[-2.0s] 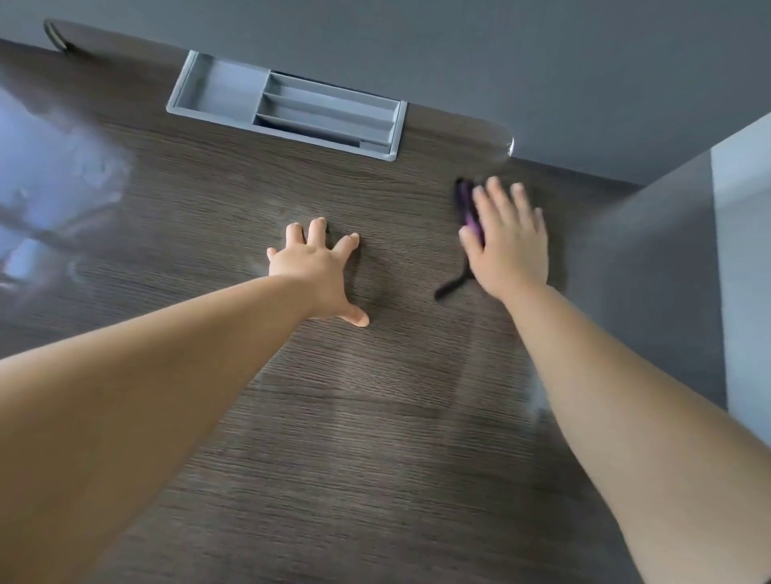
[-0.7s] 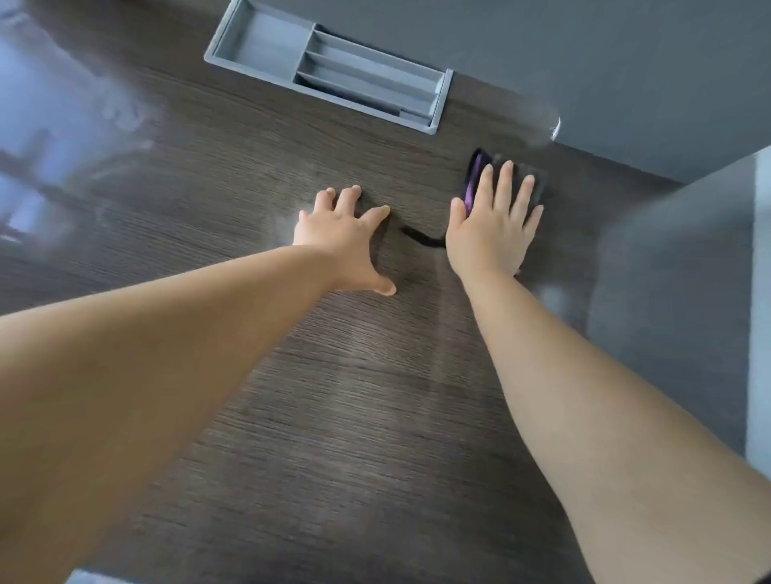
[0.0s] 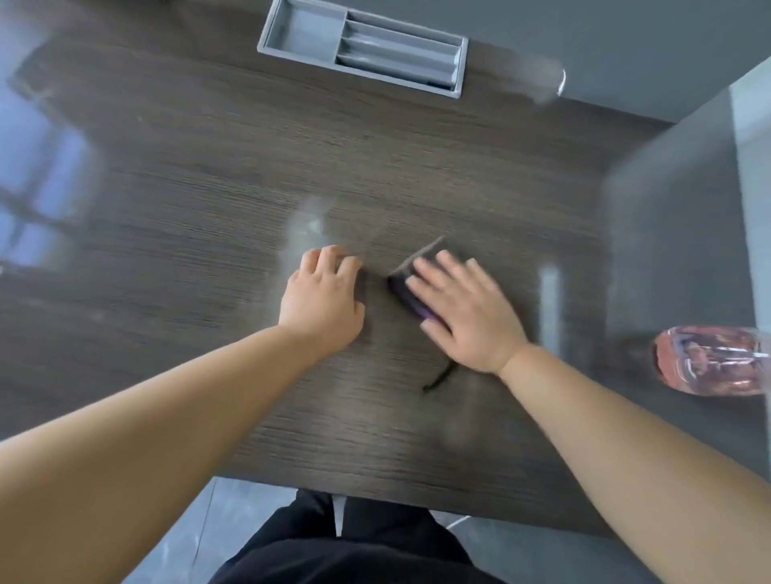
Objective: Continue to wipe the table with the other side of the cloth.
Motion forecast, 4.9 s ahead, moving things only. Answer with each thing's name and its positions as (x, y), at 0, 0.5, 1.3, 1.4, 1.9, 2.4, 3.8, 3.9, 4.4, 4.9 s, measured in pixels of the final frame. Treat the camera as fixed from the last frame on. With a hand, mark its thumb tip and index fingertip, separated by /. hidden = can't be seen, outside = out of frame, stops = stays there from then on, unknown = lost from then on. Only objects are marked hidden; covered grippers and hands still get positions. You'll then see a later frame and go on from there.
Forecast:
folded dark gray and purple cloth: (440, 289) (483, 345) (360, 433) (422, 425) (397, 399) (363, 370) (432, 240) (406, 235) (401, 198) (370, 166)
left hand: (356, 294)/(358, 253) (318, 363)/(332, 317) (285, 421)/(295, 371) (274, 427)/(281, 374) (241, 435)/(257, 378) (195, 393)/(215, 361) (241, 271)/(247, 225) (247, 263)/(248, 208) (267, 193)/(259, 168) (262, 202)/(257, 173)
right hand: (423, 318)/(414, 279) (454, 357)/(459, 315) (343, 473)/(329, 426) (403, 455)/(395, 409) (377, 428)/(365, 385) (332, 385)/(341, 340) (393, 234)/(419, 207) (362, 229)/(396, 203) (353, 198)/(385, 169) (321, 173)/(342, 137)

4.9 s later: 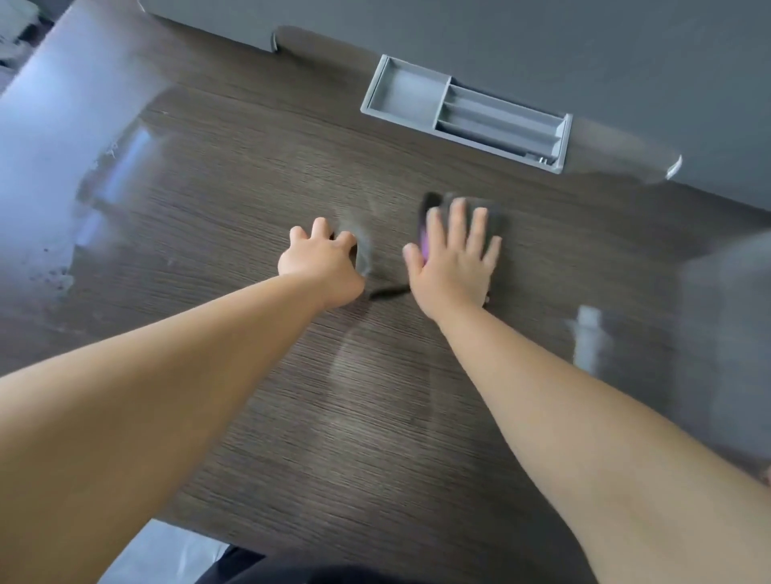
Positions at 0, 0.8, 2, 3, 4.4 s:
folded dark gray and purple cloth: (463, 241) (476, 194) (374, 167) (308, 106) (167, 129)
left hand: (353, 271)/(348, 237) (305, 218)/(296, 185) (259, 213)/(261, 181) (226, 215)/(189, 157) (138, 212)/(106, 161)
right hand: (412, 244)/(437, 207) (438, 190)/(470, 166) (341, 175)/(352, 146) (263, 117)/(286, 85) (149, 158)/(145, 123)

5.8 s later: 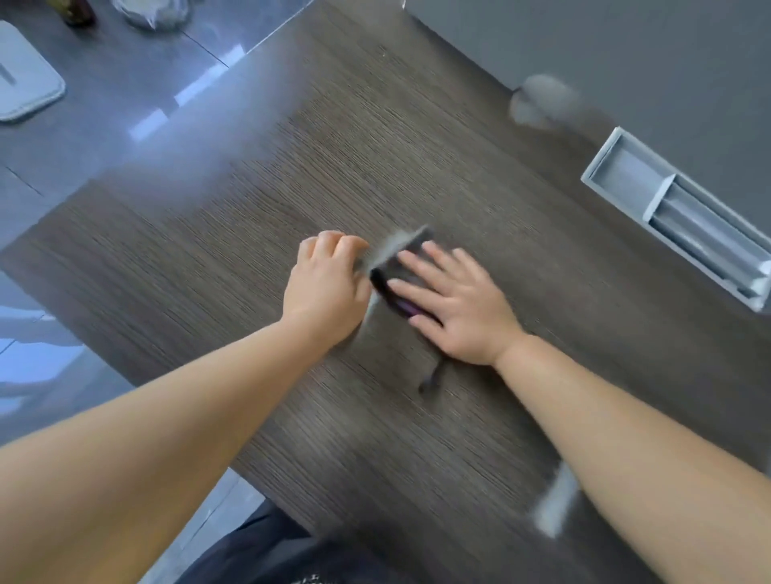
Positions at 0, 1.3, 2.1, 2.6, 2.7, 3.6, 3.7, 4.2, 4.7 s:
folded dark gray and purple cloth: (424, 279) (253, 329) (287, 225) (252, 298) (198, 352) (417, 474) (387, 505) (446, 531) (473, 473)
left hand: (357, 271)/(358, 242) (170, 328)/(190, 287) (115, 330)/(132, 291) (106, 342)/(118, 298) (114, 346)/(125, 299) (321, 461)/(346, 422) (344, 473)/(368, 435) (402, 501)/(421, 464) (424, 449)/(428, 411)
right hand: (409, 313)/(396, 277) (218, 373)/(219, 326) (230, 231)/(258, 192) (195, 303)/(223, 262) (154, 381)/(169, 336) (372, 459)/(408, 423) (347, 527)/(358, 477) (399, 542)/(420, 493) (429, 493)/(443, 443)

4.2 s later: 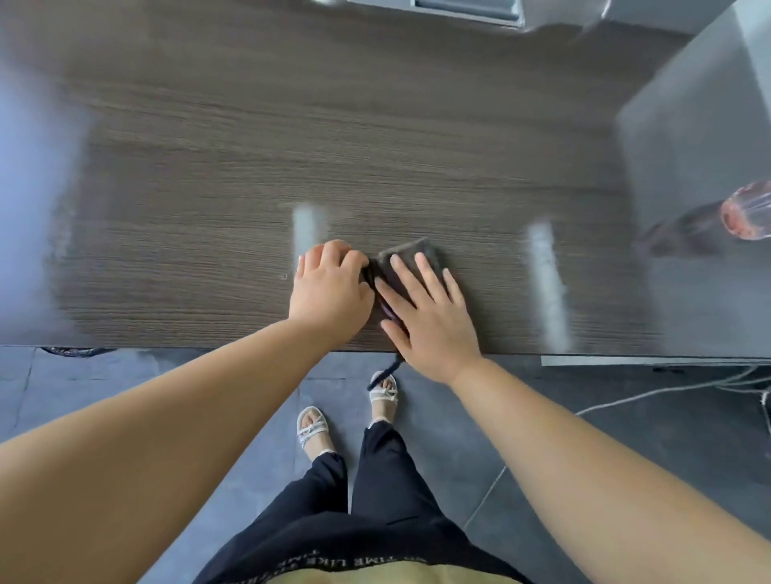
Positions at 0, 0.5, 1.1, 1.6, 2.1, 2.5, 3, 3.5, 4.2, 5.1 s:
folded dark gray and purple cloth: (411, 289) (405, 243) (416, 156) (412, 96) (397, 18) (385, 4) outside outside outside outside
left hand: (361, 279)/(362, 255) (354, 239)/(344, 221) (342, 185)/(331, 169) (318, 82)/(314, 75) (342, 52)/(330, 23) (345, 45)/(329, 34) (361, 22)/outside (361, 17)/outside (366, 23)/outside (366, 21)/outside
right hand: (385, 318)/(380, 283) (384, 275)/(374, 242) (402, 180)/(389, 159) (388, 110)/(387, 87) (367, 27)/(377, 2) (357, 12)/outside outside outside outside (371, 7)/outside

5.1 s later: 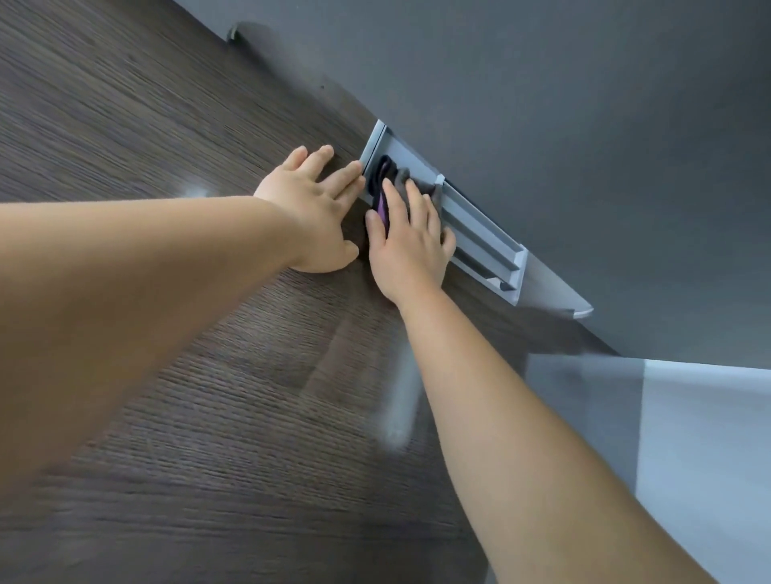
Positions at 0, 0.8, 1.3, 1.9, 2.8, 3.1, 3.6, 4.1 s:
folded dark gray and purple cloth: (405, 205) (391, 208) (412, 230) (469, 259) (502, 279) (468, 257) (478, 265) (489, 259)
left hand: (361, 235)/(365, 164) (357, 206)/(362, 160) (359, 220)/(362, 163) (403, 267)/(405, 211) (416, 272)/(411, 216) (427, 273)/(428, 223) stops
right hand: (376, 209)/(391, 176) (346, 209)/(370, 174) (371, 239)/(394, 201) (439, 247)/(459, 226) (480, 276)/(495, 254) (441, 257)/(455, 227) (454, 265)/(468, 235) (469, 253)/(489, 227)

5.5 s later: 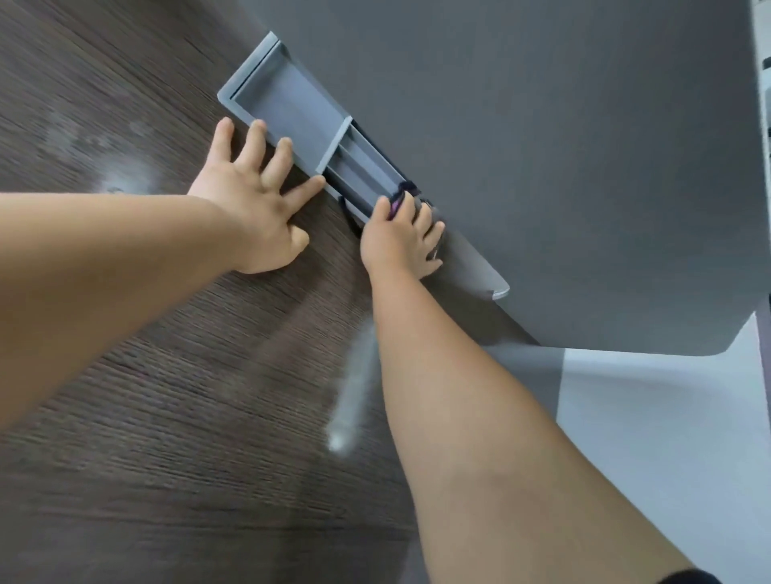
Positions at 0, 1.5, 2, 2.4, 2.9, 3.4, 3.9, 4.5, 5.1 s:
folded dark gray and purple cloth: (411, 222) (342, 180) (336, 169) (317, 178) (309, 165) (337, 304) (377, 497) outside outside
left hand: (311, 221)/(324, 167) (252, 190)/(246, 132) (242, 191)/(255, 128) (215, 187)/(229, 129) (191, 168)/(200, 101) (201, 293)/(226, 241) (228, 502)/(263, 439) outside outside
right hand: (388, 200)/(404, 192) (301, 172)/(330, 141) (292, 141)/(324, 137) (266, 140)/(308, 142) (264, 157)/(291, 126) (291, 291)/(330, 261) (332, 498)/(362, 452) outside outside

